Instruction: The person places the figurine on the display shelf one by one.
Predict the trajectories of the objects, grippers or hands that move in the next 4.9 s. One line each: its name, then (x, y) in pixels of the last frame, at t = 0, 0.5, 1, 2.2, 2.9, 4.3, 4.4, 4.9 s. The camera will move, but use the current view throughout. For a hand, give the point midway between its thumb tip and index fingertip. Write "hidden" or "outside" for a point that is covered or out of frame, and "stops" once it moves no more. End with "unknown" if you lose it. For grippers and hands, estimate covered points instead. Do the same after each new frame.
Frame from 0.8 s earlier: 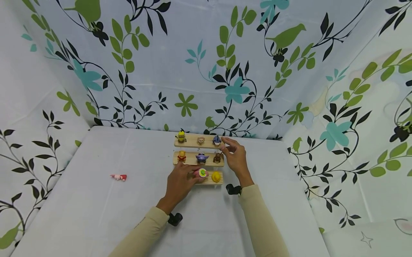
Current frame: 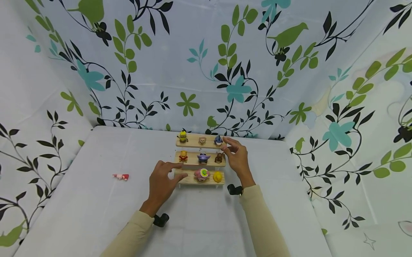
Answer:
small red and white figurine: (122, 176) (122, 176) hidden (121, 177) (123, 174) (158, 169) (162, 169) (176, 174)
left hand: (182, 169) (162, 167) (139, 165) (117, 176) (121, 173) (158, 168) (161, 168) (175, 171)

